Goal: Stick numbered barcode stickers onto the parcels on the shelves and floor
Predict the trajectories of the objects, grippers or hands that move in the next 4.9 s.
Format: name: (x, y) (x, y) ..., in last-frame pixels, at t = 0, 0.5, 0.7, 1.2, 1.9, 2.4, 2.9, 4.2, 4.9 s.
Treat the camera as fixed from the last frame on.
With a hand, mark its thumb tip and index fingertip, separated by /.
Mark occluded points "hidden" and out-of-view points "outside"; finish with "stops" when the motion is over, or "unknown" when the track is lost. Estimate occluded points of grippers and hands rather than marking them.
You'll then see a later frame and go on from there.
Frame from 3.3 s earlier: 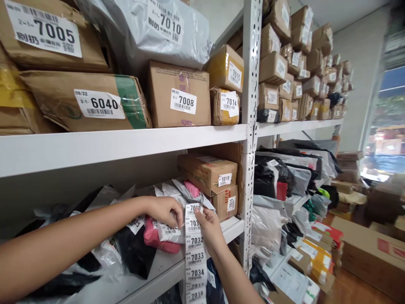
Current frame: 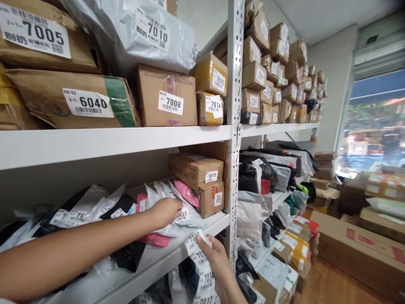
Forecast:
long strip of numbered barcode stickers: (203, 269) (186, 266) (182, 258) (186, 244) (184, 250) (186, 253) (190, 252) (187, 255) (186, 247)
barcode sticker 7034: (206, 279) (186, 271) (182, 265) (187, 241) hidden hidden hidden (180, 233) (182, 212)
barcode sticker 7011: hidden hidden hidden (189, 280) (182, 272) (184, 274) (188, 274) (192, 279) (187, 256)
left hand: (181, 213)/(179, 213) (174, 198)/(179, 196) (178, 199)/(181, 204) (173, 201)/(182, 204) (181, 198)/(178, 202) (180, 199)/(180, 201) (183, 201)/(180, 200) (176, 196)/(177, 199) (177, 191)/(177, 200)
right hand: (197, 235)/(201, 247) (180, 238)/(182, 239) (179, 237)/(181, 235) (183, 212)/(184, 209) (178, 200)/(186, 210) (181, 198)/(185, 208) (184, 201)/(189, 213) (180, 219)/(187, 223) (182, 201)/(182, 203)

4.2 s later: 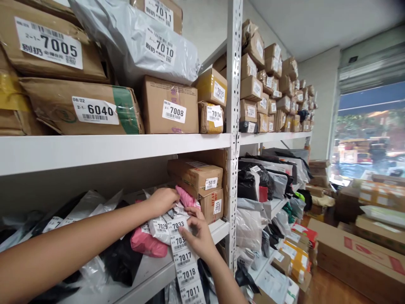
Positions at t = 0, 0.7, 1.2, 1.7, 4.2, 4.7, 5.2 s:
long strip of numbered barcode stickers: (186, 266) (185, 258) (191, 258) hidden (221, 257) (217, 265) (190, 239)
barcode sticker 7034: (179, 242) (180, 220) hidden hidden (211, 233) (213, 252) (187, 217)
barcode sticker 7011: (192, 293) (186, 268) hidden hidden hidden hidden hidden
small pink mailer bag: (187, 198) (187, 198) (187, 198) (187, 198) (189, 202) (191, 208) (186, 200)
left hand: (175, 203)/(176, 206) (176, 198)/(176, 207) (180, 201)/(176, 204) (182, 206)/(175, 207) (183, 206)/(180, 201) (185, 207)/(188, 208) (188, 209)/(187, 212)
right hand: (179, 228)/(187, 231) (181, 208)/(181, 211) (181, 202)/(186, 213) unknown

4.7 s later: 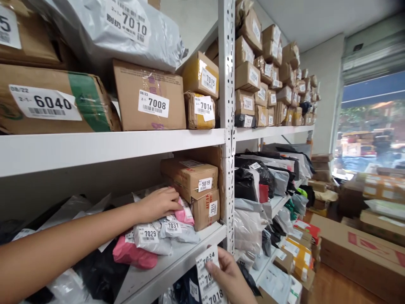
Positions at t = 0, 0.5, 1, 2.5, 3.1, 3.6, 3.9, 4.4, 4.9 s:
long strip of numbered barcode stickers: (210, 277) (182, 247) (182, 241) outside outside outside outside outside outside
barcode sticker 7034: (208, 259) (181, 220) (180, 219) hidden hidden (178, 200) stops
small pink mailer bag: (184, 212) (179, 204) stops
left hand: (177, 211)/(181, 211) (180, 213)/(179, 216) (178, 215)/(174, 218) (180, 216)/(179, 196) outside (206, 289)/(210, 275) (208, 265)/(212, 267) (211, 261)/(213, 262) (209, 281)/(212, 268)
right hand: (206, 260)/(201, 251) (183, 215)/(182, 225) (187, 219)/(187, 233) outside outside outside outside outside outside

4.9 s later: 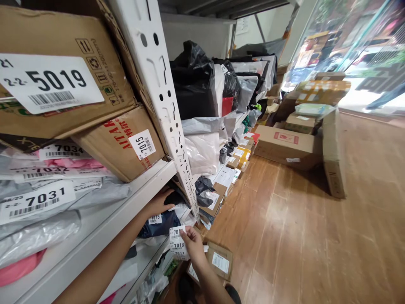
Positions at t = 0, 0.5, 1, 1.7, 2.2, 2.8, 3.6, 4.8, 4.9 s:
long strip of numbered barcode stickers: (179, 244) (174, 221) (175, 218) (176, 218) (178, 217) (175, 220) stops
barcode sticker 7011: (179, 239) (175, 221) (176, 220) (177, 221) (179, 220) (176, 227) (175, 225) (176, 212) (176, 212)
left hand: (172, 203)/(174, 193) (164, 212)/(168, 210) (161, 215)/(166, 212) (162, 216)/(166, 215) (162, 217)/(169, 211) (166, 206)/(167, 206) (164, 202)/(165, 202) (173, 201)/(172, 201) (173, 200)/(173, 200)
right hand: (182, 229)/(180, 232) (174, 201)/(175, 203) (176, 203)/(178, 204) (178, 206)/(179, 207) (181, 205)/(180, 206) (176, 205)/(174, 209) (173, 209)/(178, 217) (177, 203)/(177, 205) (177, 202)/(177, 206)

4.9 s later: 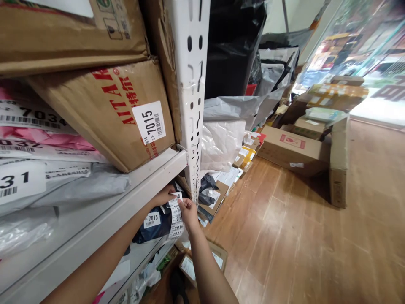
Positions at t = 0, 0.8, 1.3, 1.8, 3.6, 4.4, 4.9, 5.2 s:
long strip of numbered barcode stickers: (177, 218) (188, 239) (224, 257) outside (252, 303) (245, 292) outside outside
barcode sticker 7011: (177, 209) (183, 213) (213, 238) outside (238, 291) (232, 272) (234, 272) hidden
barcode sticker 7012: hidden hidden hidden outside (247, 298) (239, 281) (239, 291) (237, 298)
right hand: (178, 198)/(178, 202) (193, 218)/(200, 233) (229, 245)/(229, 253) (283, 293)/(272, 283) (236, 287)/(239, 285) (231, 269)/(231, 267) (233, 271)/(234, 267) (227, 259)/(228, 256)

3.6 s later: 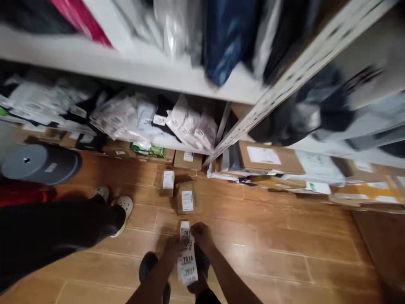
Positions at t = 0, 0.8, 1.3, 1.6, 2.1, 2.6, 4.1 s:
long strip of numbered barcode stickers: (187, 256) (186, 240) (178, 246) (172, 240) (181, 226) (174, 218) (164, 219)
barcode sticker 7011: (185, 233) (192, 219) (193, 222) hidden hidden hidden hidden
barcode sticker 7012: (187, 247) (190, 230) (183, 234) (176, 233) (186, 213) (177, 209) (183, 200)
right hand: (187, 230)/(191, 232) (194, 218)/(195, 217) (193, 221)/(195, 220) (196, 211)/(199, 212) (189, 213)/(189, 208) (178, 206)/(180, 206) (184, 200)/(186, 200)

